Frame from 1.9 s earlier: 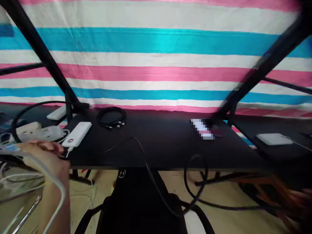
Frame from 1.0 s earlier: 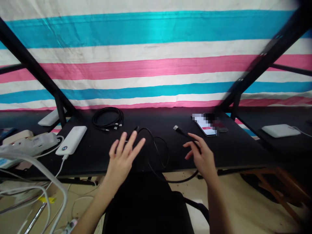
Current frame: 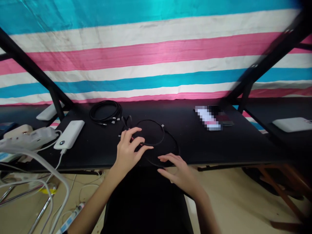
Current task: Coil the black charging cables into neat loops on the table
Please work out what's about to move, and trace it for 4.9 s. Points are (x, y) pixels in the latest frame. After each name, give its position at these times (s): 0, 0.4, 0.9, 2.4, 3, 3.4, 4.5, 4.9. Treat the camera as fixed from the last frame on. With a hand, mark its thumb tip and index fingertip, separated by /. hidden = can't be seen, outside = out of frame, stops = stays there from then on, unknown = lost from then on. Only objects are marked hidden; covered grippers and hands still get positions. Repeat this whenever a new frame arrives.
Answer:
black charging cable: (150, 140) (140, 145) (131, 149) (141, 150) (136, 156) (134, 156) (142, 146) (144, 151)
left hand: (150, 143)/(144, 144) (122, 135)/(119, 134) (122, 141)/(128, 144) (116, 152)/(118, 158) (123, 147)/(122, 140) (114, 137)/(117, 144) (119, 140)/(126, 136) (129, 142)/(135, 144)
right hand: (161, 168)/(159, 159) (167, 160)/(164, 160) (160, 136)/(155, 133) (167, 133)/(159, 139) (145, 152)/(143, 162) (146, 151)/(143, 151) (172, 132)/(165, 139) (162, 139)/(158, 136)

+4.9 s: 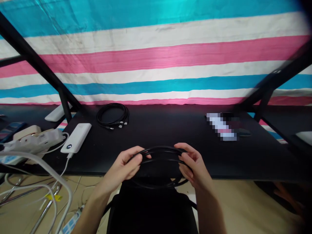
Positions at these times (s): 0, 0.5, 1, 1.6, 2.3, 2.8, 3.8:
black charging cable: (159, 166) (164, 166) (160, 167) (158, 156) (148, 173) (149, 171) (152, 146)
left hand: (143, 156)/(149, 157) (147, 154)/(158, 146) (149, 152)/(148, 146) (140, 150)/(141, 160) (146, 167)/(146, 158) (147, 159)/(138, 139) (138, 139)/(131, 156)
right hand: (179, 152)/(172, 147) (180, 157)/(177, 149) (177, 154)/(174, 146) (175, 146)/(175, 139) (164, 167)/(156, 149) (166, 158)/(159, 151) (167, 141)/(167, 135)

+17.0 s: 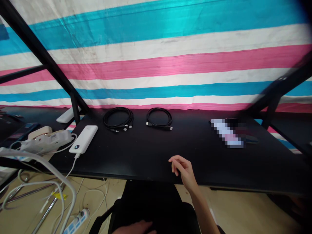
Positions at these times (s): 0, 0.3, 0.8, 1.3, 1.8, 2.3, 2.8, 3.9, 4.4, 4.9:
black charging cable: (118, 118) (118, 118) (118, 118) (118, 118) (118, 118) (108, 109) (118, 122) (80, 95) (137, 132) (154, 161)
right hand: (172, 158)/(169, 162) (172, 159)/(169, 162) (172, 159)/(168, 162) (171, 158)/(168, 162) (172, 159)/(168, 163) (172, 159)/(168, 163) (171, 159)/(167, 162) (172, 157)/(167, 163) (177, 153)/(168, 151) (174, 156)/(171, 150)

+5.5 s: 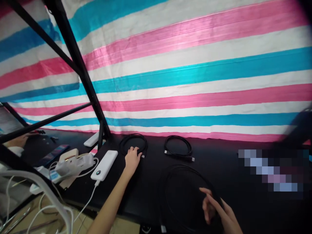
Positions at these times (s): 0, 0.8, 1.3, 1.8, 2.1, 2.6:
black charging cable: (188, 195) (183, 174) (176, 147) (189, 147) (193, 149) (183, 149)
left hand: (140, 153)/(139, 149) (172, 155)/(171, 160) (139, 136)/(144, 141) (148, 141)/(146, 140) (152, 146)/(154, 145) (154, 142)/(152, 153)
right hand: (207, 193)/(200, 189) (197, 157)/(188, 161) (213, 138)/(210, 143) (262, 143)/(252, 145) (261, 141)/(251, 143) (214, 140)/(204, 139)

